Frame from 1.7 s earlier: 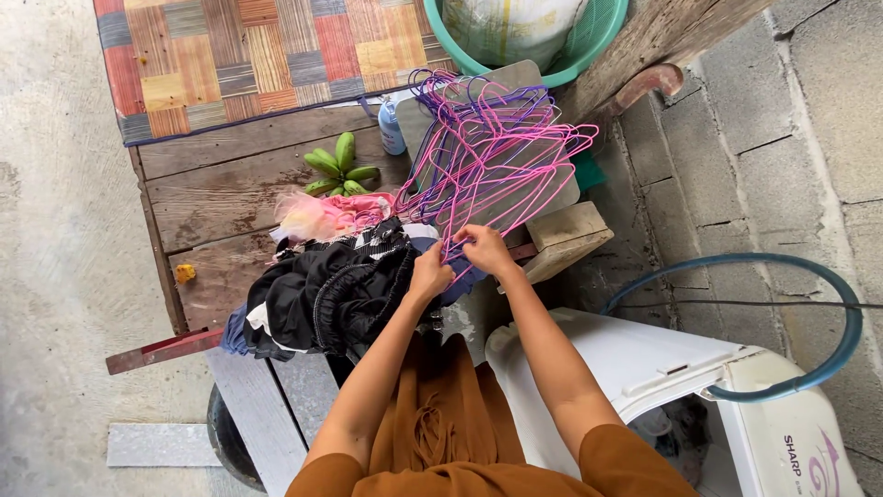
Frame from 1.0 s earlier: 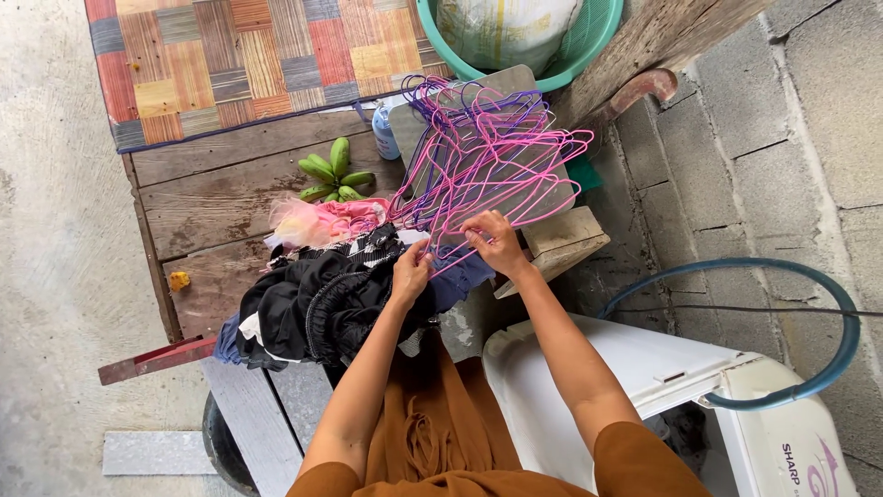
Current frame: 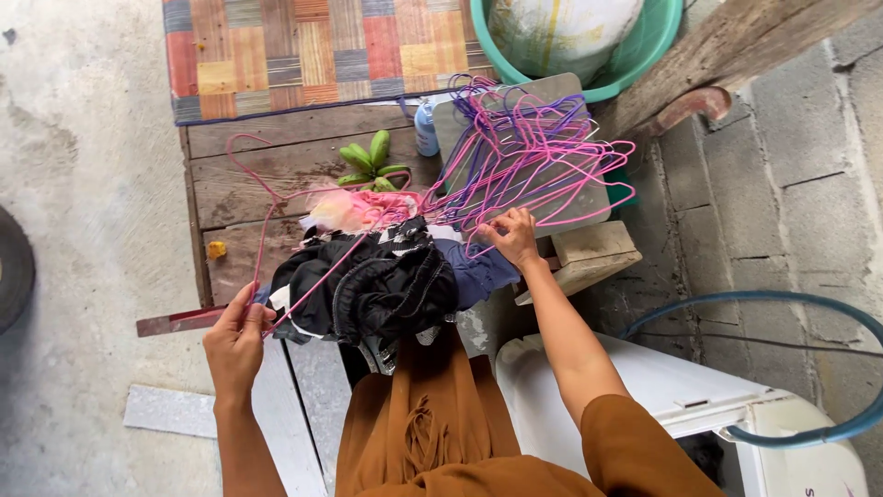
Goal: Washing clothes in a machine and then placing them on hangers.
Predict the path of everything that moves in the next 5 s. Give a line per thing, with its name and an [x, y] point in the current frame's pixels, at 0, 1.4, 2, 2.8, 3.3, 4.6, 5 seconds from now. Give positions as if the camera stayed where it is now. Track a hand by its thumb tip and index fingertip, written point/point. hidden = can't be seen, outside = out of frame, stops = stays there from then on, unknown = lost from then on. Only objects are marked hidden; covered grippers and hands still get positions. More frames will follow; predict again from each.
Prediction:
pink wire hanger: [315, 235] [458, 320] [394, 330] [327, 304] [307, 289] [264, 312] [237, 261]
black shorts: [366, 290] [354, 301] [324, 337] [322, 343] [301, 339] [276, 331] [284, 315]
left hand: [262, 304]/[258, 282] [354, 335]/[324, 317] [312, 308]/[313, 289] [231, 327]/[238, 312] [179, 333]/[183, 307] [102, 328]/[150, 297] [175, 316]/[145, 253]
right hand: [477, 227]/[491, 229] [451, 308]/[451, 301] [352, 334]/[348, 328] [397, 285]/[386, 291] [408, 317]/[386, 292] [260, 311]/[251, 306] [223, 243]/[223, 237]

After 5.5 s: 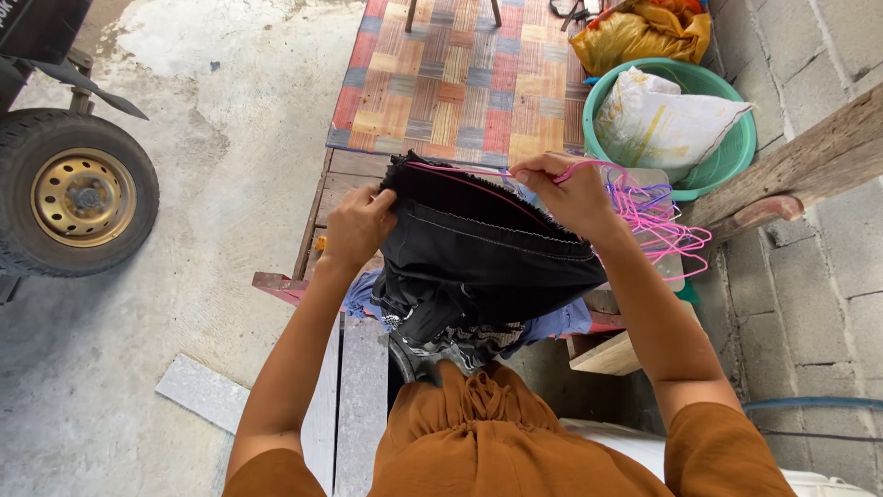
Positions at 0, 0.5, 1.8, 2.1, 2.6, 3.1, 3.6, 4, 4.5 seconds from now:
pink wire hanger: [497, 186] [481, 204] [554, 125] [520, 145] [459, 182] [385, 231] [267, 272] [187, 484] outside
black shorts: [476, 248] [472, 258] [510, 205] [506, 217] [458, 252] [420, 270] [349, 297] [339, 481] outside
left hand: [390, 208]/[392, 195] [391, 188]/[377, 193] [400, 147]/[375, 103] [391, 153]/[389, 96] [429, 191]/[426, 175] [399, 238]/[383, 217] [237, 302]/[208, 267] outside outside
right hand: [520, 174]/[514, 171] [500, 203]/[495, 199] [567, 69]/[563, 65] [523, 129]/[513, 120] [444, 156]/[437, 153] [401, 231]/[380, 211] [432, 292]/[412, 246] [399, 360]/[375, 356] [386, 384]/[349, 373]

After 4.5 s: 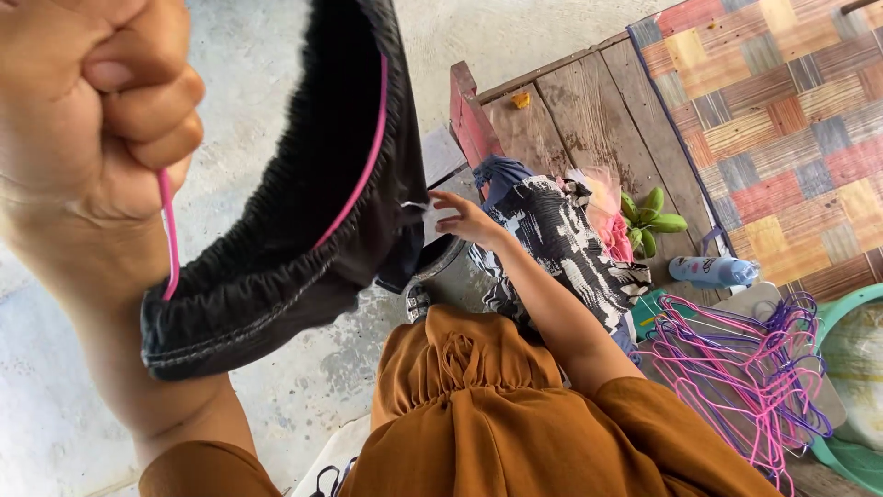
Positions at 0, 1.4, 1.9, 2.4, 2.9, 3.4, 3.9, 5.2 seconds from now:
pink wire hanger: [276, 152] [469, 184] [385, 146] [337, 181] [396, 202] [478, 169] [519, 167] [521, 190]
black shorts: [317, 221] [429, 209] [374, 206] [315, 251] [368, 223] [478, 176] [519, 174] [500, 184]
black-and-white patterned garment on white hanger: [559, 255] [571, 221] [502, 259] [337, 275] [418, 216] [545, 175] [584, 178] [602, 177]
navy and white lettered shirt on peach hanger: [641, 369] [641, 369] [641, 369] [641, 369] [641, 369] [530, 266] [541, 254] [613, 216]
left hand: outside/[59, 60] [471, 168]/[481, 163] [351, 92]/[387, 105] [296, 103]/[353, 98] [387, 155]/[389, 189] [448, 156]/[455, 185] [487, 164]/[497, 187] [524, 228]/[518, 210]
right hand: [436, 229]/[426, 192] [547, 188]/[537, 181] [508, 200]/[519, 199] [358, 144]/[368, 121] [395, 185]/[398, 170] [589, 269]/[592, 272] [596, 254]/[594, 254] [506, 239]/[501, 244]

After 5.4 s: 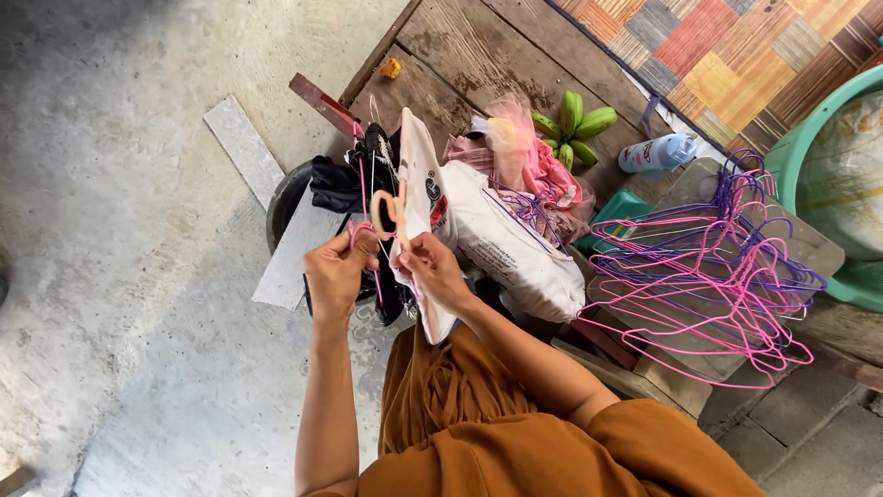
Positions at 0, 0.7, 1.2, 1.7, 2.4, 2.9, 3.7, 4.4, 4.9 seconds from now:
pink wire hanger: [367, 214] [359, 195] [354, 191] [365, 191] [369, 190] [373, 175] [382, 180] [281, 264] [195, 293]
black shorts: [348, 214] [354, 175] [348, 178] [350, 183] [374, 172] [381, 159] [387, 163] [274, 236] [202, 279]
black-and-white patterned garment on white hanger: [382, 207] [373, 190] [370, 179] [374, 165] [384, 167] [389, 156] [397, 159] [294, 221] [222, 270]
navy and white lettered shirt on peach hanger: [421, 228] [405, 205] [405, 206] [402, 186] [407, 197] [407, 190] [412, 192] [319, 276] [171, 412]
white shirt on purple hanger: [510, 246] [488, 224] [473, 189] [438, 217] [457, 198] [463, 179] [467, 188] [347, 284] [240, 356]
bunch of light blue red-trimmed clothes on purple hangers: hidden hidden hidden [507, 230] [502, 231] [498, 233] [512, 216] [443, 262] [265, 372]
left hand: [372, 234]/[373, 229] [356, 221]/[359, 218] [360, 210]/[356, 211] [380, 205]/[370, 199] [374, 229]/[365, 222] [377, 227]/[368, 221] [385, 226]/[376, 218] [277, 273]/[269, 268] [180, 298]/[180, 299]
right hand: [404, 248]/[405, 252] [525, 200]/[532, 192] [491, 184]/[484, 186] [405, 249]/[398, 252] [520, 201]/[524, 206] [526, 191]/[528, 203] [529, 200]/[542, 200] [452, 251]/[463, 225] [274, 330]/[283, 320]

